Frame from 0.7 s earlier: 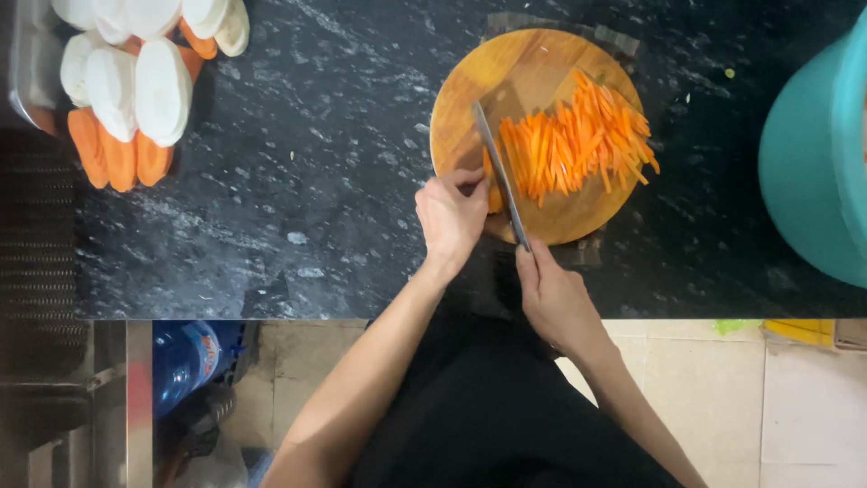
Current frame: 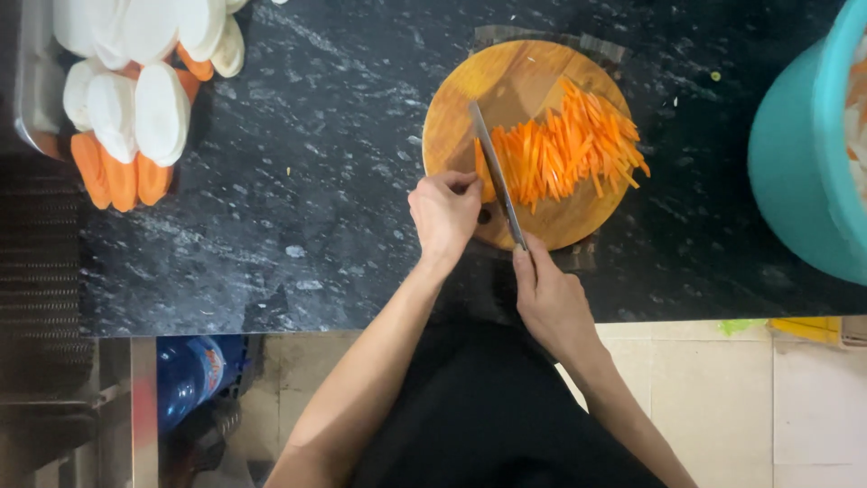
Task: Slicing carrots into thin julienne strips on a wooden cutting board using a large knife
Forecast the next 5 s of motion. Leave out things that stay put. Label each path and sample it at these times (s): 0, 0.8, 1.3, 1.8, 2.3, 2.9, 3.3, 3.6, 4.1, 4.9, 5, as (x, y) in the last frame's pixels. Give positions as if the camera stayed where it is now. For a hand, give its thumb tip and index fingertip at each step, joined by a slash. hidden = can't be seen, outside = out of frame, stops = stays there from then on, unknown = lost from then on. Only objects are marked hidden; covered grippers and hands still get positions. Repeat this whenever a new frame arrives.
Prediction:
large kitchen knife: (500, 183) (494, 187) (502, 179) (494, 189) (504, 181) (475, 191) (470, 190) (470, 194) (476, 197) (527, 188) (528, 179)
stack of white radish slices: (161, 113) (161, 113) (161, 113) (161, 113) (161, 113) (161, 113) (161, 113) (161, 113) (161, 113) (159, 100) (169, 96)
small carrot piece: (484, 174) (483, 178) (484, 178) (482, 183) (476, 174) (463, 179) (460, 180) (460, 185) hidden hidden hidden
left hand: (477, 182)/(475, 175) (475, 181)/(474, 175) (474, 185)/(474, 178) (475, 185)/(475, 178) (468, 182)/(466, 174) (455, 186)/(456, 178) (452, 186)/(451, 178) (450, 185)/(451, 177) (418, 168)/(424, 164) (191, 123)/(138, 87) (208, 117)/(146, 76)
right hand: (519, 246)/(514, 231) (514, 258)/(510, 242) (519, 246)/(514, 233) (513, 259)/(509, 244) (520, 250)/(514, 231) (495, 258)/(493, 240) (495, 260)/(491, 238) (494, 265)/(490, 246) (503, 266)/(501, 247) (544, 248)/(541, 242) (547, 245)/(540, 237)

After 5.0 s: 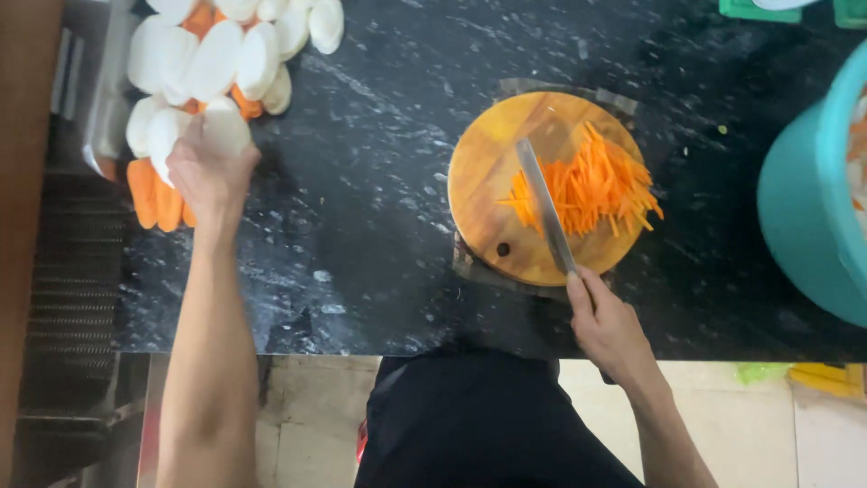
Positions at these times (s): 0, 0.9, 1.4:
large kitchen knife: (549, 217) (700, 186) (723, 180)
stack of white radish slices: (225, 131) (389, 197) (389, 197)
left hand: (255, 150)/(206, 113) (504, 169)/(447, 152) (491, 145)/(491, 160)
right hand: (566, 279)/(559, 273) (643, 233)/(663, 225) (669, 228)/(665, 231)

